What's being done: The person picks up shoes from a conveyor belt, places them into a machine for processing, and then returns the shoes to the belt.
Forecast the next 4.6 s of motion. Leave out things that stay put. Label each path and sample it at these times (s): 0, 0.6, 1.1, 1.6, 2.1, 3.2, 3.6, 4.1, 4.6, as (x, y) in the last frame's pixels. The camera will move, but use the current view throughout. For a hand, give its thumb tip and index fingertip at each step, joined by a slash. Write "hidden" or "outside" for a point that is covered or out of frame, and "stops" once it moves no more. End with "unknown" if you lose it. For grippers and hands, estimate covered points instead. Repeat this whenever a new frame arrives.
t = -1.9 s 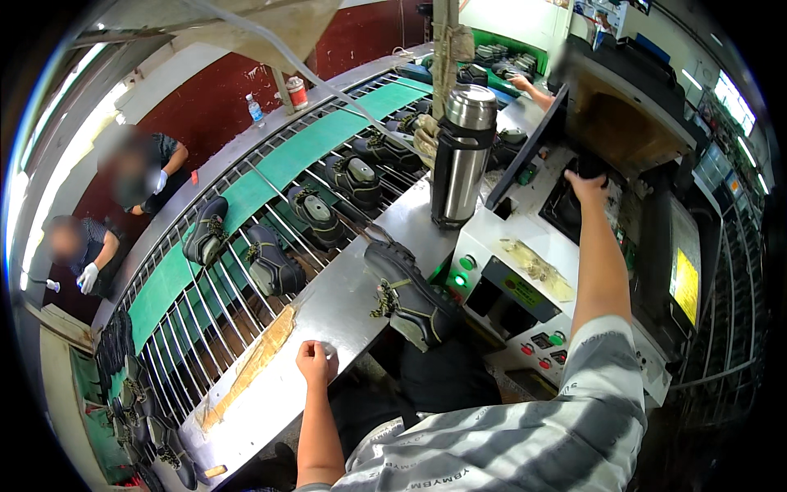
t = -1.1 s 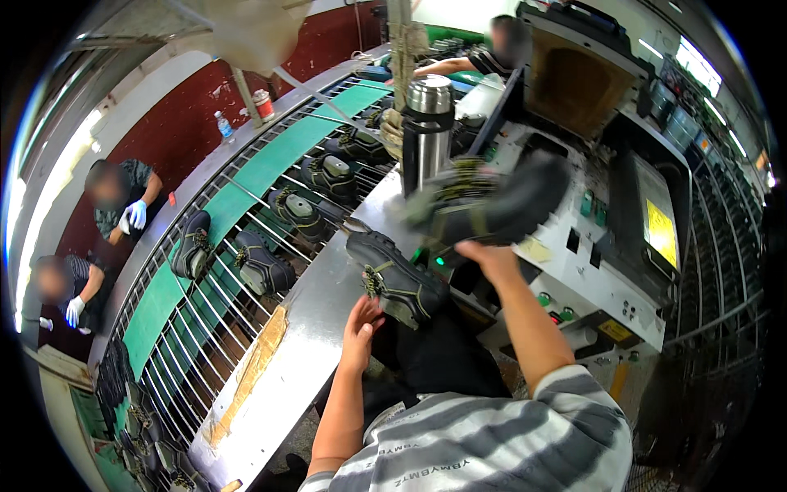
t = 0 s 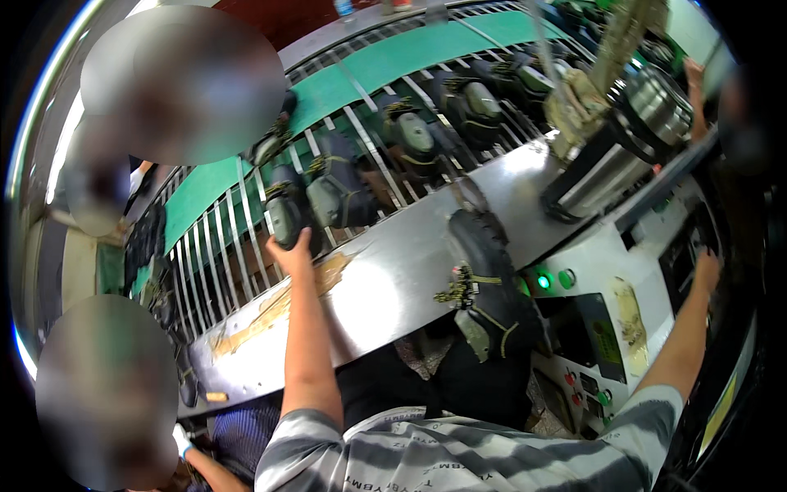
black shoe with yellow laces: (488, 285) (488, 285) (488, 285) (488, 285) (481, 297) (698, 267) (702, 264) (744, 365) (744, 365)
left hand: (299, 237)/(270, 240) (323, 267)/(316, 262) (330, 267)/(330, 267) (334, 266)/(334, 266) (340, 260)/(339, 260) (340, 283)/(340, 281) (339, 276)/(340, 269) (529, 278)/(529, 266) (380, 298)/(384, 299)
right hand: (700, 233)/(704, 237) (700, 247)/(704, 244) (699, 246)/(702, 240) (617, 268)/(624, 246) (501, 310)/(498, 274) (698, 228)/(718, 233) (692, 233)/(707, 245) (705, 368)/(718, 368) (714, 362)/(723, 373)

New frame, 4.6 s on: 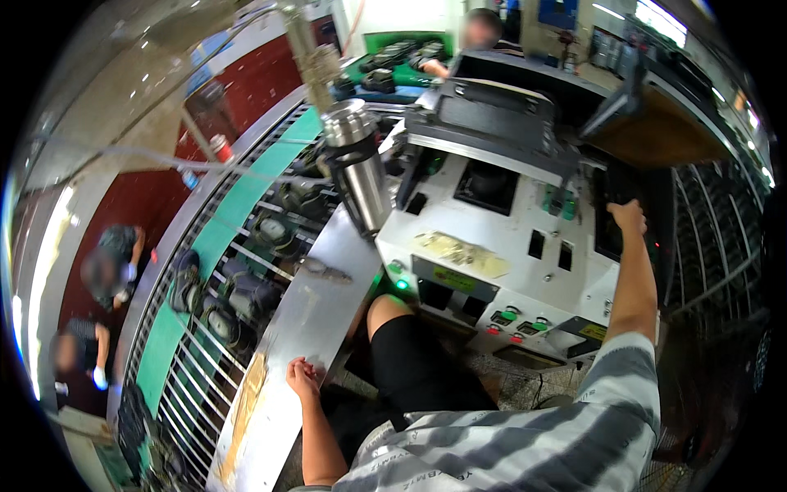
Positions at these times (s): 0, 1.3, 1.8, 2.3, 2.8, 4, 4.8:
black shoe with yellow laces: (619, 200) (210, 381) (211, 366) (216, 346) stops
black shoe with yellow laces: (186, 282) (186, 282) (186, 282) (187, 281) (176, 273) (483, 328) (622, 212)
left hand: (302, 357)/(306, 357) (204, 391)/(201, 385) (185, 346)/(170, 356) (196, 260)/(180, 250) (168, 260)/(153, 259) (408, 314)/(414, 313) (425, 341)/(424, 340)
right hand: (609, 207)/(633, 203) (348, 371)/(336, 355) (346, 327)/(345, 322) (347, 329)/(346, 325) (357, 330)/(357, 329) (532, 328)/(485, 321) (622, 201)/(639, 188)

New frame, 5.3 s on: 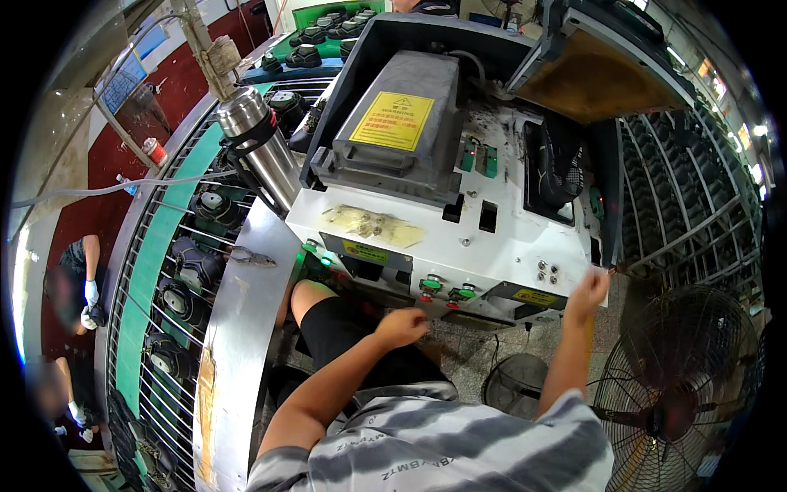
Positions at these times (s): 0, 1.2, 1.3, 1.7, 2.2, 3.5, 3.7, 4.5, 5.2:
black shoe with yellow laces: hidden hidden (354, 120) (354, 120) (354, 120) (354, 120) (385, 123) (376, 164) (207, 421)
left hand: (427, 326)/(424, 321) (227, 370)/(235, 378) (228, 372)/(235, 380) (231, 375)/(239, 382) (241, 371)/(250, 377) (244, 371)/(250, 379) (246, 373)/(251, 382) (248, 373)/(252, 378) (221, 440)/(209, 427)
right hand: (587, 267)/(588, 268) (468, 257)/(471, 242) (470, 259)/(472, 244) (479, 263)/(479, 247) (481, 259)/(481, 244) (403, 167)/(415, 137) (388, 113)/(427, 91) (357, 200)/(395, 177) (233, 408)/(236, 401)

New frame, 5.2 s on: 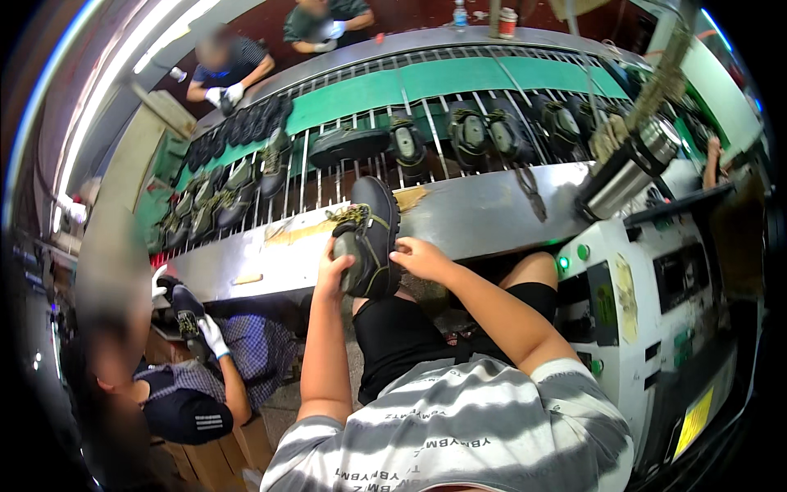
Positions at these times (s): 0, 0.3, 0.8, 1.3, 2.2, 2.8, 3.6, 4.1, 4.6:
black shoe with yellow laces: (370, 237) (369, 233) (366, 236) (366, 236) (366, 236) (366, 236) (366, 236) (366, 235) (359, 207)
black shoe with yellow laces: (349, 146) (349, 146) (349, 146) (341, 136) (540, 228) (703, 281) (686, 258) hidden hidden
left hand: (355, 258)/(351, 236) (360, 241)/(343, 225) (342, 169)/(327, 142) (323, 158)/(320, 123) (488, 258)/(498, 268) (435, 238)/(434, 242) (438, 236)/(438, 238) (365, 254)/(336, 237) (344, 217)/(336, 199)
right hand: (395, 252)/(398, 249) (449, 219)/(452, 216) (455, 232)/(457, 232) (450, 230)/(453, 229) (566, 240)/(534, 227) (716, 261)/(726, 282) (607, 238)/(619, 214) (566, 242)/(566, 221) (458, 228)/(464, 211)

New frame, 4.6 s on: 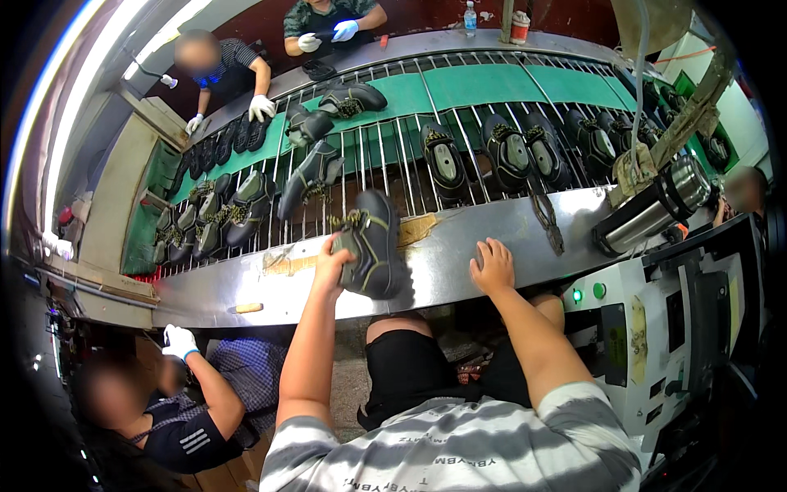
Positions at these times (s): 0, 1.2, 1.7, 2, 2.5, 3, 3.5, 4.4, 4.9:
black shoe with yellow laces: (370, 244) (405, 161) stops
black shoe with yellow laces: hidden (694, 439) (696, 437) (703, 445) (662, 422) (371, 237) (366, 179) (376, 166) (376, 166)
black shoe with yellow laces: (352, 100) (352, 100) (352, 100) (352, 100) (352, 100) (352, 100) (352, 100) (408, 101) (438, 99)
left hand: (354, 255)/(345, 232) (414, 284)/(412, 270) (410, 275)/(409, 265) (411, 280)/(410, 268) (484, 320)/(490, 308) (353, 267)/(357, 242) (373, 187)/(357, 176) (446, 109)/(410, 111) (427, 98)/(441, 102)
right hand: (474, 262)/(481, 243) (580, 354)/(583, 351) (692, 425)/(694, 445) (690, 435)/(688, 460) (637, 415)/(649, 410) (464, 275)/(467, 255) (473, 237)/(477, 232) (465, 242)/(474, 240) (475, 236)/(479, 229)

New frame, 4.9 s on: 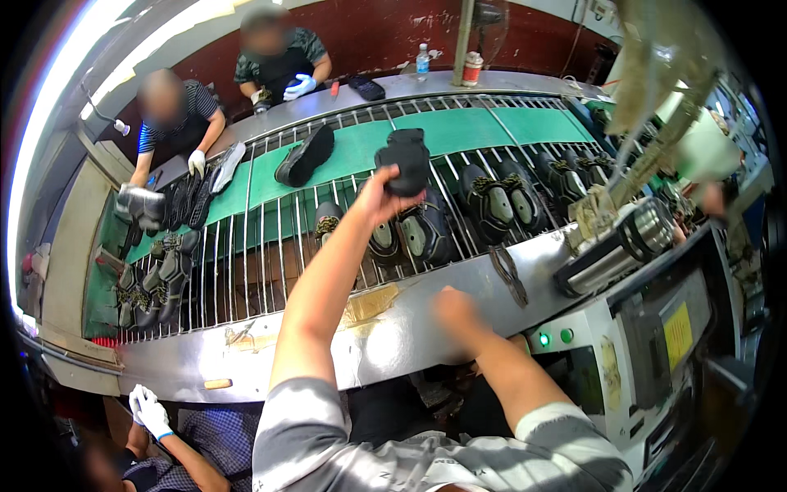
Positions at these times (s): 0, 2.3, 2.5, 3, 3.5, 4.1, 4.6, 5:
black shoe with yellow laces: hidden (680, 354) (680, 354) (680, 354) (669, 329) (673, 361) (424, 342) (310, 271)
black shoe with yellow laces: (403, 162) (677, 437) (677, 437) (677, 437) hidden hidden hidden hidden
right hand: (445, 301)/(449, 293) (649, 461)/(653, 463) outside (561, 475)/(561, 475) (665, 309)/(693, 312) (652, 349)/(667, 360) (461, 367)/(459, 339) (431, 287)/(441, 287)

